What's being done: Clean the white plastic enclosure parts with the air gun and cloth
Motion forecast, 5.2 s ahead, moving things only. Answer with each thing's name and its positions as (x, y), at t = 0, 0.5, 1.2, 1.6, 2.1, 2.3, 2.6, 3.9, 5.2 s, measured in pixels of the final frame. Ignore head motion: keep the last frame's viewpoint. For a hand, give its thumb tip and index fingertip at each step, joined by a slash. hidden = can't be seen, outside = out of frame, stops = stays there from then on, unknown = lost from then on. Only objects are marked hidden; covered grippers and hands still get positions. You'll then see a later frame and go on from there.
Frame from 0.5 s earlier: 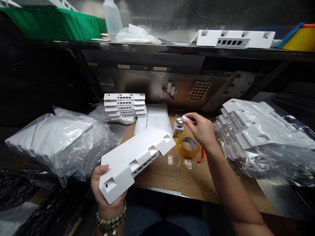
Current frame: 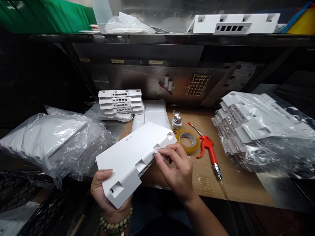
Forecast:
white plastic enclosure cover: (134, 159) (133, 160) (141, 159) (146, 159) (141, 159) (139, 157) (137, 156) (148, 160) (158, 161)
small white cloth: (157, 150) (157, 149) (192, 146) (200, 152) (162, 154) (149, 160) (137, 170) (190, 143) (197, 146)
right hand: (157, 156)/(154, 154) (159, 157)/(156, 155) (189, 148)/(189, 146) (199, 150)/(202, 150) (165, 157)/(164, 154) (154, 162)/(152, 159) (142, 176)/(139, 173) (191, 142)/(185, 141) (200, 145)/(195, 146)

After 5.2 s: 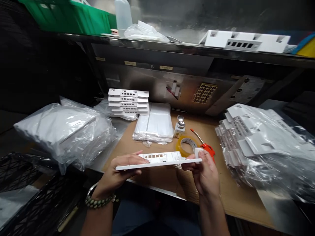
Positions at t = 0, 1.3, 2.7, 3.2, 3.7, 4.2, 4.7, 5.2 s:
white plastic enclosure cover: (158, 161) (146, 146) (139, 164) (149, 169) (142, 170) (149, 142) (150, 139) (150, 140)
small white cloth: (198, 153) (134, 181) (195, 133) (190, 135) (138, 149) (156, 148) (152, 152) (157, 147)
left hand: (141, 168)/(146, 166) (135, 146)/(145, 133) (108, 172)/(101, 164) (116, 175)/(129, 149) (140, 175)/(132, 143) (152, 158)/(148, 141) stops
right hand: (201, 151)/(197, 153) (139, 181)/(135, 179) (199, 134)/(197, 133) (193, 136)/(192, 135) (146, 152)/(140, 150) (161, 155)/(158, 152) (162, 153)/(161, 150) (161, 151)/(159, 147)

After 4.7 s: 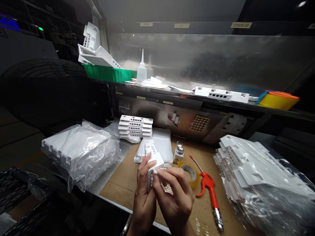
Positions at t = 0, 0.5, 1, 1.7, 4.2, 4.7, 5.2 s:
white plastic enclosure cover: (154, 161) (153, 162) (148, 180) (134, 187) hidden hidden hidden
small white cloth: (156, 171) (159, 167) (190, 167) hidden hidden hidden hidden
red air gun: (209, 184) (209, 184) (209, 184) (219, 187) outside (218, 190) (220, 178)
left hand: (154, 178)/(154, 163) (153, 177)/(153, 162) (146, 181)/(136, 156) (98, 174)/(123, 162) unknown
right hand: (163, 173)/(162, 169) (162, 171)/(161, 167) (188, 164)/(189, 167) (217, 192)/(219, 194) outside (206, 191)/(206, 190) (203, 195)/(191, 188)

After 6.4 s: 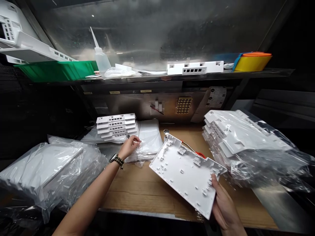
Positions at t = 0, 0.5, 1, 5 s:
white plastic enclosure cover: (186, 174) (142, 188) (180, 173) (237, 128)
clear plastic bag: (147, 139) (158, 148) (240, 129) (240, 129)
left hand: (141, 141)/(140, 140) (157, 157)/(151, 152) (146, 149)/(153, 138) unknown
right hand: (210, 174)/(203, 170) (168, 161)/(160, 166) (206, 177)/(200, 169) (162, 180)/(158, 170)

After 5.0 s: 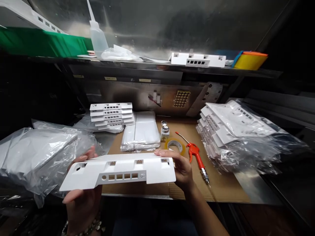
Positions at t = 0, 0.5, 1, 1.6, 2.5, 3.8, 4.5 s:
white plastic enclosure cover: (121, 172) (131, 168) (135, 167) (140, 169) (112, 172) (121, 169) (126, 168)
small white cloth: hidden hidden hidden hidden (174, 140) (154, 151) (148, 161)
right hand: (164, 165)/(160, 156) (169, 165)/(167, 156) (169, 164)/(168, 156) (172, 170)/(173, 159) (174, 140)/(174, 139) (155, 153)/(153, 149) (149, 161)/(147, 159)

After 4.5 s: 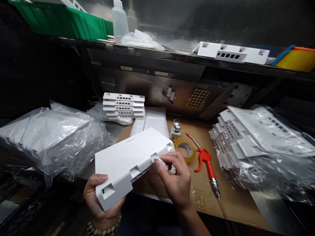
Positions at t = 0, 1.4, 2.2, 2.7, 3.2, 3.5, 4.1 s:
white plastic enclosure cover: (133, 163) (134, 157) (126, 152) (129, 152) (138, 165) (145, 167) (153, 162)
small white cloth: (158, 161) (130, 180) (160, 185) (182, 173) (182, 151) (187, 151) (193, 151)
left hand: (104, 175)/(105, 152) (117, 169)/(119, 154) (92, 174)/(99, 147) (89, 176)/(95, 151) (97, 189)/(104, 161) (117, 162)/(118, 157) (133, 174)/(137, 168)
right hand: (159, 161)/(158, 159) (135, 179)/(132, 176) (157, 189)/(157, 181) (182, 175)/(182, 170) (182, 151)/(178, 151) (189, 151)/(187, 149) (195, 150)/(187, 154)

